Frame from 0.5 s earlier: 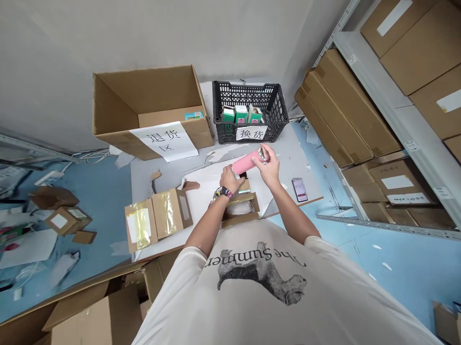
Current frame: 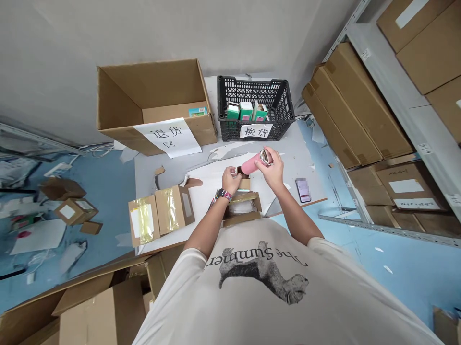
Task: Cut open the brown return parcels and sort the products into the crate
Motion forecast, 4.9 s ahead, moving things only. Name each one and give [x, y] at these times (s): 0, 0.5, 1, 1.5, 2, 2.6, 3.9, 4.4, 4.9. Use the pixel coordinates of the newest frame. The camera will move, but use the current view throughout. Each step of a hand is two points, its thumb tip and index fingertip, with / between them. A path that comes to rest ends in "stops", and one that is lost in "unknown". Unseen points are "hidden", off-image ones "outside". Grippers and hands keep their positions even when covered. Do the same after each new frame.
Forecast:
pink thermos bottle: [255, 162] [247, 164] [250, 166] [246, 167] [243, 173] [244, 175] [245, 172] [247, 175] [247, 171]
left hand: [239, 174]/[235, 169] [234, 175]/[232, 173] [234, 176]/[233, 173] [233, 175]/[231, 173] [233, 176]/[233, 172] [235, 177]/[235, 174] [237, 186]/[236, 170] [244, 184]/[244, 171] [247, 179]/[245, 169]
right hand: [257, 161]/[262, 147] [248, 164]/[250, 149] [248, 169]/[248, 154] [245, 169]/[243, 154] [243, 177]/[238, 167] [248, 174]/[239, 167] [257, 176]/[256, 165] [246, 182]/[245, 173] [248, 181]/[247, 169]

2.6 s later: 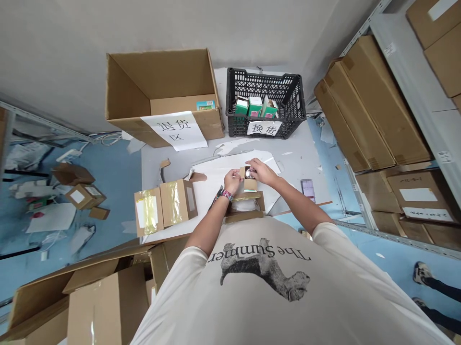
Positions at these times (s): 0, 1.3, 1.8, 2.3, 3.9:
small green and white product box: [249, 180] [249, 176] [250, 177] [251, 173] [294, 91]
left hand: [240, 175]/[240, 171] [241, 183]/[241, 167] [248, 181]/[248, 169] [251, 177]/[250, 167] [281, 104]/[278, 97]
right hand: [252, 172]/[244, 165] [262, 174]/[262, 163] [250, 180]/[250, 171] [252, 179]/[252, 167] [285, 98]/[289, 90]

